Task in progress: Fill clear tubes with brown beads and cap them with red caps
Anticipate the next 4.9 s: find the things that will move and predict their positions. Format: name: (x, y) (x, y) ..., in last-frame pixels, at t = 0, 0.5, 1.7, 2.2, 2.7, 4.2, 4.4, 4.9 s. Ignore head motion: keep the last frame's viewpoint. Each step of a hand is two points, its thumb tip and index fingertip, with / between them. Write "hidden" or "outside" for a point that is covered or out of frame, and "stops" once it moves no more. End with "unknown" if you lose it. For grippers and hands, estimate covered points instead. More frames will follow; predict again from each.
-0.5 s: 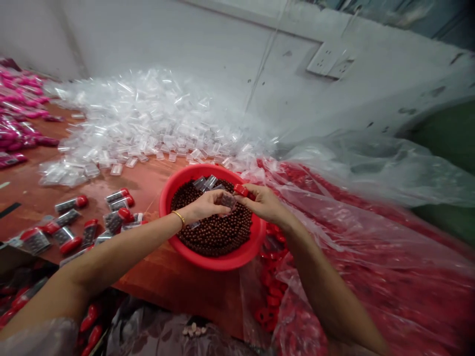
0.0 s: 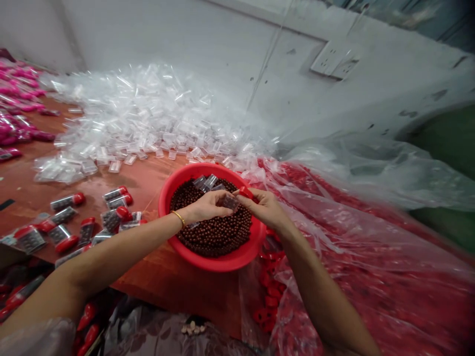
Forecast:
clear plastic tube: (229, 202) (228, 204) (226, 233) (173, 211) hidden hidden hidden hidden
red cap: (245, 193) (238, 198) (236, 234) (183, 207) hidden hidden hidden hidden
red cap: hidden hidden hidden hidden hidden (242, 228) (244, 228) (265, 216)
left hand: (237, 215)/(238, 204) (237, 214)/(236, 207) (226, 237)/(226, 231) (200, 221)/(197, 212) unknown
right hand: (239, 195)/(236, 199) (240, 205)/(231, 192) (242, 195)/(220, 188) (277, 232)/(270, 230) (271, 235)/(265, 234) (242, 231)/(240, 231) (243, 230)/(240, 231) (253, 212)/(250, 216)

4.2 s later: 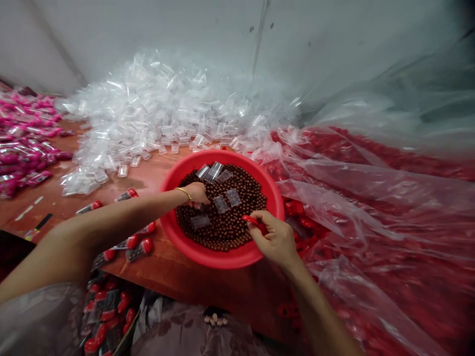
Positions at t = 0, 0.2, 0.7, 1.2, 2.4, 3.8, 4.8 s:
clear plastic tube: hidden (220, 192) (219, 193) (219, 195) (214, 193) (217, 211) (126, 200)
red cap: (250, 220) (252, 220) (273, 204) (236, 181) (238, 192) hidden (134, 196)
right hand: (250, 223)/(248, 223) (251, 221)/(249, 223) (257, 202)/(256, 206) (234, 187)/(237, 181) (234, 188)/(236, 193) (214, 183)/(208, 170) (282, 234)/(283, 233)

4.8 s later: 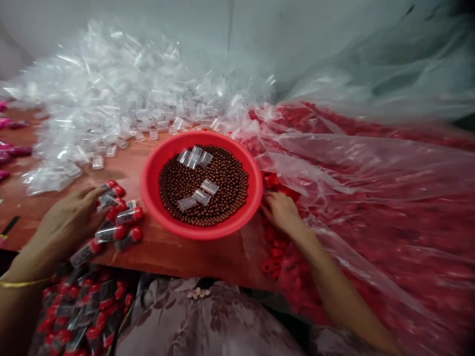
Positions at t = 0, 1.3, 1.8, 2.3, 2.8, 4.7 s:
red cap: hidden (235, 178) (234, 165) (219, 165) (221, 168) hidden
left hand: (110, 203)/(113, 193) (219, 173)/(216, 175) (216, 178)/(218, 175) (216, 180)/(213, 180) (216, 182)/(211, 182) unknown
right hand: (262, 205)/(263, 204) (236, 178)/(230, 183) (235, 171)/(231, 166) (223, 164)/(214, 161) (224, 172)/(217, 160) (258, 201)/(252, 199)

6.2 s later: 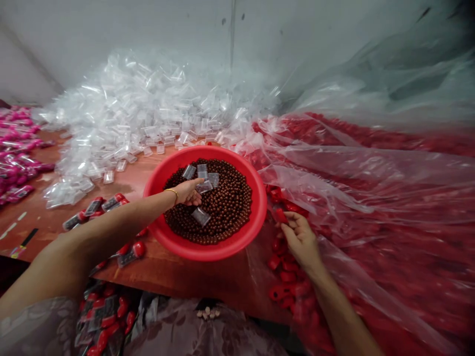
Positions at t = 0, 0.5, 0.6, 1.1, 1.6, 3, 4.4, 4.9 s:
clear plastic tube: (204, 186) (192, 185) (196, 191) (206, 200) (224, 184) (212, 190) (219, 211) (168, 195)
red cap: (281, 216) (280, 217) (281, 217) (279, 216) (286, 218) (220, 185) (224, 211) (178, 190)
left hand: (204, 180)/(203, 199) (194, 191)/(194, 189) (193, 197)/(195, 193) (208, 203)/(202, 207) (227, 191)/(227, 185) (212, 200)/(212, 199) (223, 223)/(219, 220) (196, 208)/(195, 199)
right hand: (281, 223)/(282, 214) (281, 225)/(282, 216) (280, 225)/(282, 216) (279, 225)/(280, 216) (285, 222)/(289, 209) (216, 194)/(215, 187) (229, 171)/(209, 166) (268, 197)/(254, 191)

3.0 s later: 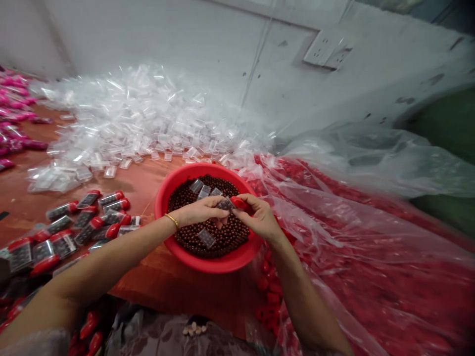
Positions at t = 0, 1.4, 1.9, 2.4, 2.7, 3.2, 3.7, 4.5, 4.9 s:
clear plastic tube: (225, 205) (226, 225) (191, 203) hidden hidden hidden hidden hidden hidden
red cap: (238, 203) (236, 226) (201, 199) hidden hidden hidden hidden hidden hidden
clear plastic tube: (206, 237) (206, 237) (206, 237) (206, 237) (210, 240) (221, 218) (233, 206) stops
red cap: hidden hidden hidden hidden hidden hidden (274, 248) (252, 203) (252, 208)
left hand: (234, 215)/(229, 214) (235, 237)/(228, 234) (216, 219)/(212, 211) unknown
right hand: (234, 209)/(233, 203) (246, 192)/(224, 182) (274, 221)/(259, 213) (275, 258)/(265, 251) (271, 259)/(267, 257) (261, 254)/(262, 255) (271, 254)/(269, 245) (245, 208)/(241, 202) (236, 209)/(240, 207)

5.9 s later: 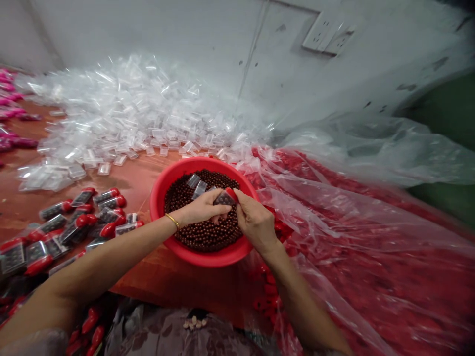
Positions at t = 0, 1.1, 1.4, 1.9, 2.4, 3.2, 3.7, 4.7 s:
clear plastic tube: (223, 199) (227, 219) (222, 226) hidden hidden hidden hidden hidden
red cap: (232, 195) (235, 219) (230, 227) hidden hidden hidden hidden hidden
clear plastic tube: (214, 191) (214, 191) (214, 191) (214, 191) (214, 191) (210, 203) (225, 198) (218, 203)
red cap: hidden hidden hidden hidden hidden (277, 242) (282, 240) (229, 194)
left hand: (236, 208)/(229, 205) (232, 232)/(223, 232) (225, 234)/(222, 233) unknown
right hand: (240, 204)/(232, 189) (243, 180)/(220, 181) (222, 190)/(210, 181) (276, 234)/(277, 239) (275, 249)/(262, 242) (278, 248)/(275, 244) (280, 246)/(277, 247) (223, 208)/(220, 196)

